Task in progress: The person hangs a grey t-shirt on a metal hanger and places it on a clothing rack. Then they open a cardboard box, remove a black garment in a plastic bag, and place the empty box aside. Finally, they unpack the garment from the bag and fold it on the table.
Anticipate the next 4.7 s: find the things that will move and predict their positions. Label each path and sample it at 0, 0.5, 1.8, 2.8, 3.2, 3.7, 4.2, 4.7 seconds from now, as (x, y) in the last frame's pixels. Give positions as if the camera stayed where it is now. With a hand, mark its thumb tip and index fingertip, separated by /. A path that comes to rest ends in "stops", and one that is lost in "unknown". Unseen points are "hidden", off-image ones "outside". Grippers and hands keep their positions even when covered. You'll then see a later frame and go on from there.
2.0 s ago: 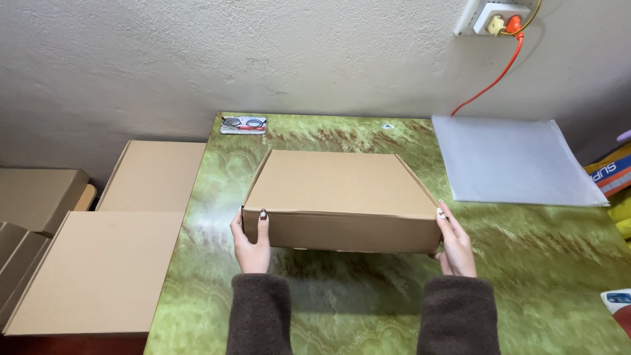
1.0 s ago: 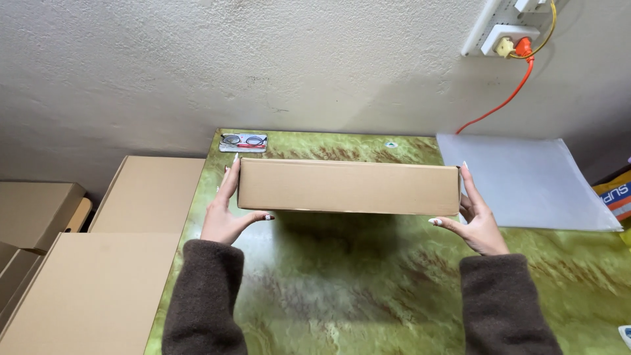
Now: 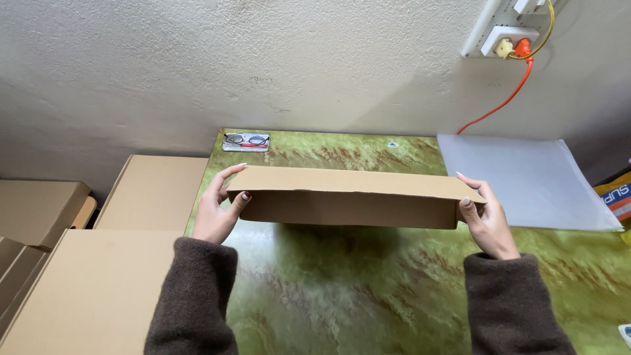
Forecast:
brown cardboard box: (350, 195) (351, 219) (344, 233) (350, 198) (348, 173) (346, 172) (332, 175) (332, 175)
left hand: (254, 192)/(246, 163) (242, 204)/(247, 214) (268, 239)/(260, 255) (263, 152)/(237, 118) (286, 153)/(258, 130) (282, 165)/(265, 156) (278, 179)/(260, 162) (284, 237)/(278, 223)
right hand: (465, 194)/(461, 174) (492, 217)/(447, 210) (441, 250)/(440, 256) (502, 167)/(477, 126) (444, 151)/(442, 138) (414, 160)/(423, 151) (417, 177)/(428, 160) (384, 240)/(387, 214)

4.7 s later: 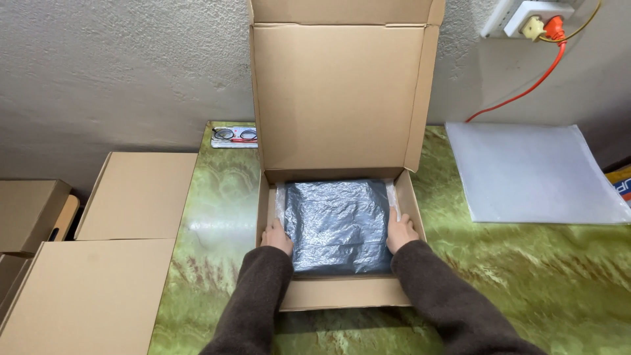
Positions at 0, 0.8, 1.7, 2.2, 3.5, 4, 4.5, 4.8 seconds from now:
black garment in a clear plastic bag: (336, 227) (337, 227) (410, 252) (515, 292) (545, 301) stops
left hand: (284, 237)/(277, 221) (282, 217)/(283, 225) (334, 232)/(334, 238) (453, 268)/(446, 274) (440, 242)/(436, 233) (300, 199)/(298, 187) (264, 161)/(256, 151) (266, 149)/(266, 143)
right hand: (391, 237)/(394, 209) (391, 214)/(394, 219) (495, 240)/(491, 239) (595, 284)/(592, 279) (556, 253)/(551, 241) (456, 206)/(454, 195) (427, 153)/(437, 144) (438, 135)/(439, 129)

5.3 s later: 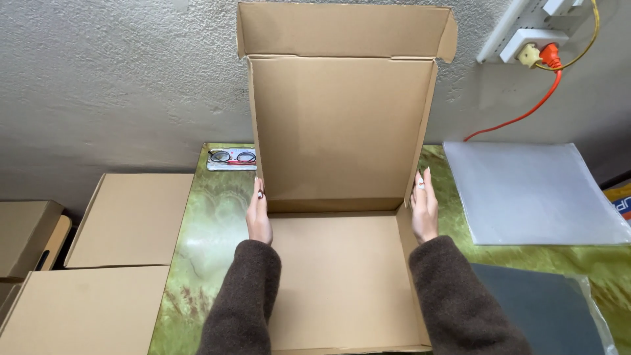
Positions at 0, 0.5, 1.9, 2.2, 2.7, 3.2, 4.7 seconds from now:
brown cardboard box: (341, 197) (342, 222) (371, 351) (361, 322) (353, 303) (367, 338) outside
left hand: (260, 194)/(257, 179) (263, 221)/(242, 202) outside/(262, 354) outside outside outside/(253, 351) (165, 338)/(205, 293)
right hand: (421, 182)/(430, 169) (429, 213)/(445, 193) outside/(477, 346) outside/(458, 348) outside/(442, 340) outside/(480, 330) (593, 343)/(537, 286)

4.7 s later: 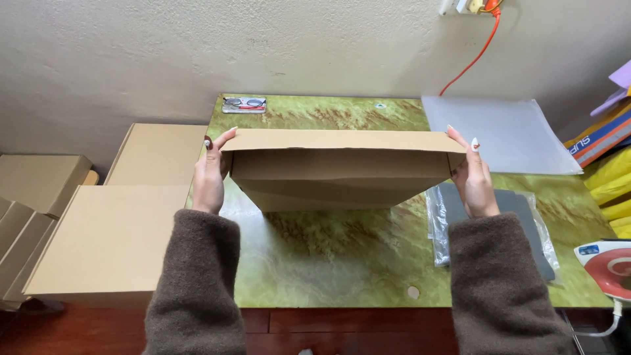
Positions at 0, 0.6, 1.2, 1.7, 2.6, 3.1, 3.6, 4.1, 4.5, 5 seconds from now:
brown cardboard box: (340, 168) (339, 166) (338, 187) (328, 205) (273, 187) (159, 206) (120, 193) (109, 114) (108, 93) (127, 114)
left hand: (206, 143)/(229, 133) (253, 161)/(236, 139) (262, 212)/(249, 199) (254, 239)/(251, 251) (186, 267)/(188, 263) (37, 296)/(50, 292) outside/(2, 268) outside outside/(4, 142) (33, 144)/(43, 146)
right hand: (477, 144)/(452, 129) (451, 160)/(453, 139) (441, 198)/(428, 194) (405, 228)/(406, 239) (372, 227)/(365, 222) (252, 237)/(257, 234) (212, 217)/(219, 214) (196, 146)/(203, 145) (188, 127)/(194, 128) (177, 140)/(190, 137)

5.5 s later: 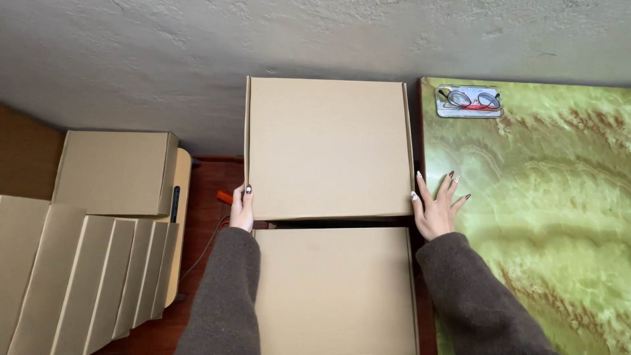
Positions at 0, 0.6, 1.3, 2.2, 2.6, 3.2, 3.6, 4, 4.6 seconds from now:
left hand: (249, 187)/(247, 183) (262, 185)/(259, 183) (256, 187)/(252, 185) (340, 221)/(344, 213) (472, 305)/(470, 295) outside outside outside outside
right hand: (413, 195)/(418, 177) (424, 196)/(430, 175) (439, 206)/(440, 186) (525, 267)/(520, 254) outside outside outside outside outside

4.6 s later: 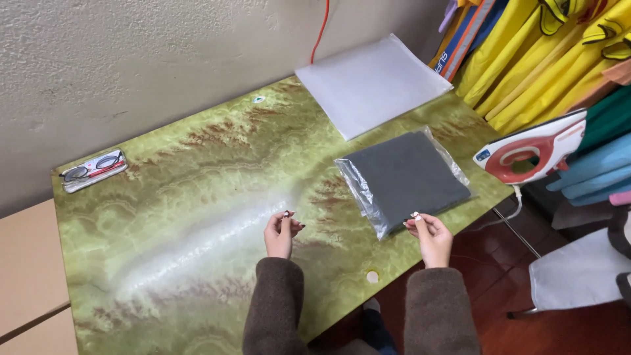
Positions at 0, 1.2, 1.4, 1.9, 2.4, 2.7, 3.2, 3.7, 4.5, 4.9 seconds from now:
black garment in a clear plastic bag: (402, 180) (389, 183) (388, 183) (349, 197) (278, 222) (261, 217) (254, 202) (255, 201) (252, 202) (248, 202)
left hand: (287, 215)/(292, 214) (341, 200)/(342, 204) (338, 197)/(339, 201) (294, 219)/(296, 221) (216, 256)/(217, 257) (199, 251)/(200, 250) (193, 232)/(194, 233) (192, 233)/(192, 230) (243, 244)/(247, 243) (239, 244)/(245, 237)
right hand: (416, 218)/(416, 215) (435, 165)/(439, 164) (432, 167)/(433, 169) (394, 173)/(393, 173) (327, 190)/(327, 190) (312, 186)/(313, 186) (306, 174)/(307, 175) (308, 172)/(308, 173) (265, 159)/(259, 145) (250, 162)/(252, 151)

